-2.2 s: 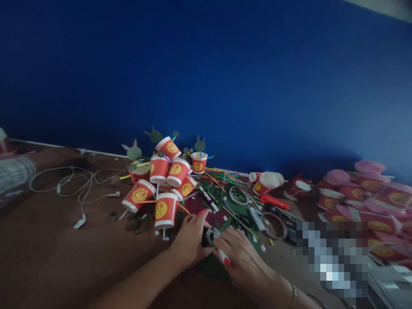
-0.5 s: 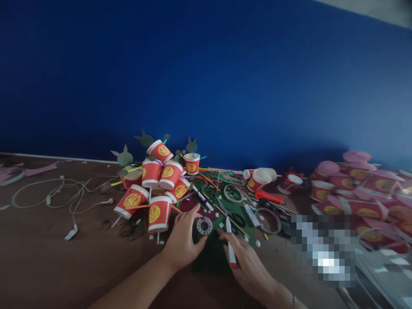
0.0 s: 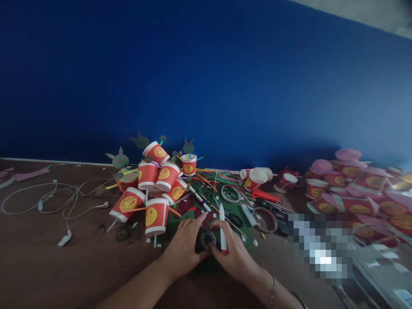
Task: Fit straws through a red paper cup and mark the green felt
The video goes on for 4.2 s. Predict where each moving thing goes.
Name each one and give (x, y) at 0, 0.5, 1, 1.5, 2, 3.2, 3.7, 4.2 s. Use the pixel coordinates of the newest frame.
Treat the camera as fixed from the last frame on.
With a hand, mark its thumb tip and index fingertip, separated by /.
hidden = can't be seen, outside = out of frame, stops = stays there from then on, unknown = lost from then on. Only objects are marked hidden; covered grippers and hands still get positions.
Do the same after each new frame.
white marker with red end: (223, 229) (222, 229) (222, 227) (220, 226) (220, 228) (222, 228) (217, 224) (231, 230)
left hand: (205, 251)/(205, 216) (204, 249)/(205, 216) (203, 246)/(202, 219) (201, 239)/(206, 218) (187, 233)/(197, 215) unknown
right hand: (214, 248)/(210, 229) (215, 251)/(211, 228) (217, 256)/(209, 230) (209, 255)/(210, 227) (209, 256)/(210, 227) (213, 250)/(212, 228) (210, 239)/(205, 228) (230, 247)/(225, 226)

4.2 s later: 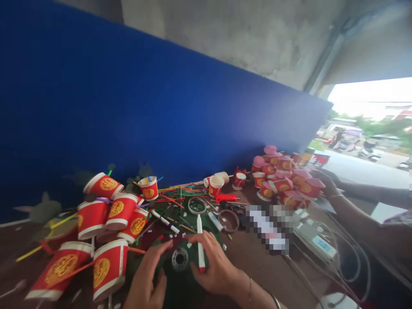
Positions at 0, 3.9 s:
white marker with red end: (200, 244) (275, 236)
right hand: (202, 264)/(193, 243) (280, 242)/(271, 227)

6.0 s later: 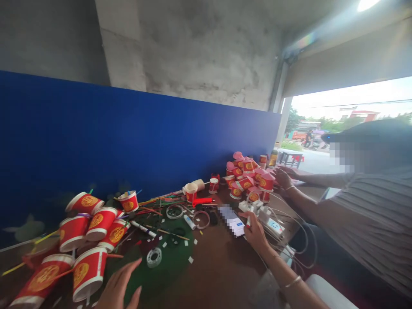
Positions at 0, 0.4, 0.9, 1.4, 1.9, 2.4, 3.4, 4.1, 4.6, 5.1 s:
white marker with red end: (248, 222) (192, 225) (171, 236) (166, 246) (166, 243) (220, 212) (244, 222) (242, 216) stops
small roll of clear tape: (154, 257) (154, 257) (164, 249) (157, 257) stops
right hand: (249, 228)/(244, 216) (194, 238)/(185, 227) (169, 256)/(162, 242) (167, 264)/(156, 250) (166, 266)/(157, 249) (215, 219)/(213, 215) (244, 226)/(240, 216) stops

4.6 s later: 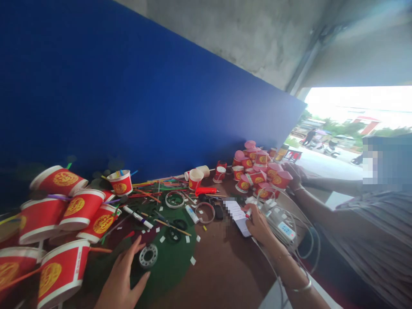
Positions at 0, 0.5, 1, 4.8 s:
white marker with red end: (248, 214) (249, 212) (251, 213) (262, 224)
right hand: (250, 222)/(245, 209) (250, 222)/(246, 209) (252, 223)/(247, 209) (260, 229)/(255, 218)

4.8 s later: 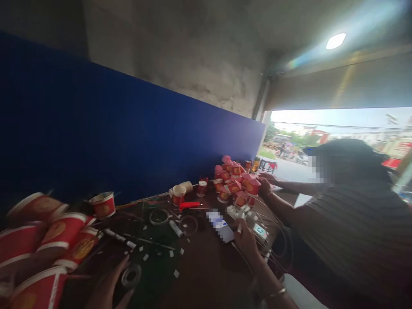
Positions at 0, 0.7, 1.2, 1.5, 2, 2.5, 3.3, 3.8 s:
white marker with red end: (239, 228) (233, 228) (238, 221) (163, 238) (146, 253) (146, 256) (147, 250) (161, 235)
right hand: (238, 233)/(233, 224) (233, 235)/(227, 223) (231, 226)/(230, 215) (162, 258)/(155, 242) (144, 276)/(135, 259) (143, 280)/(134, 262) (147, 275)/(136, 255) (158, 234)/(152, 235)

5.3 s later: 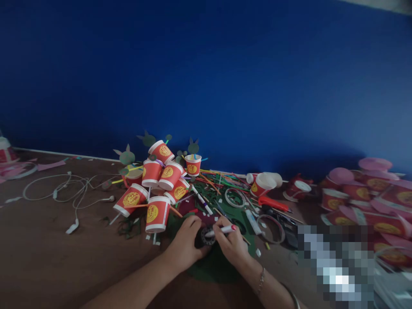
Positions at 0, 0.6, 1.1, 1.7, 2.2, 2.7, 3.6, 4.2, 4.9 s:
white marker with red end: (220, 231) (212, 223) (208, 231) (220, 249) (221, 228) (227, 221) (232, 228) (230, 231) (229, 227)
small roll of clear tape: (208, 236) (208, 235) (203, 236) (207, 235) (208, 234) (194, 218) (187, 209) stops
left hand: (207, 249)/(206, 232) (207, 251)/(207, 229) (206, 246)/(205, 228) (209, 248)/(207, 229) (208, 248)/(205, 230) (198, 221)/(193, 215) (189, 210)/(183, 206) stops
right hand: (215, 224)/(218, 235) (208, 221)/(214, 228) (205, 230)/(206, 231) (213, 242)/(213, 247) (216, 222)/(219, 229) (222, 214)/(217, 213) (218, 222)/(225, 230) (218, 227)/(226, 232) (216, 222)/(223, 229)

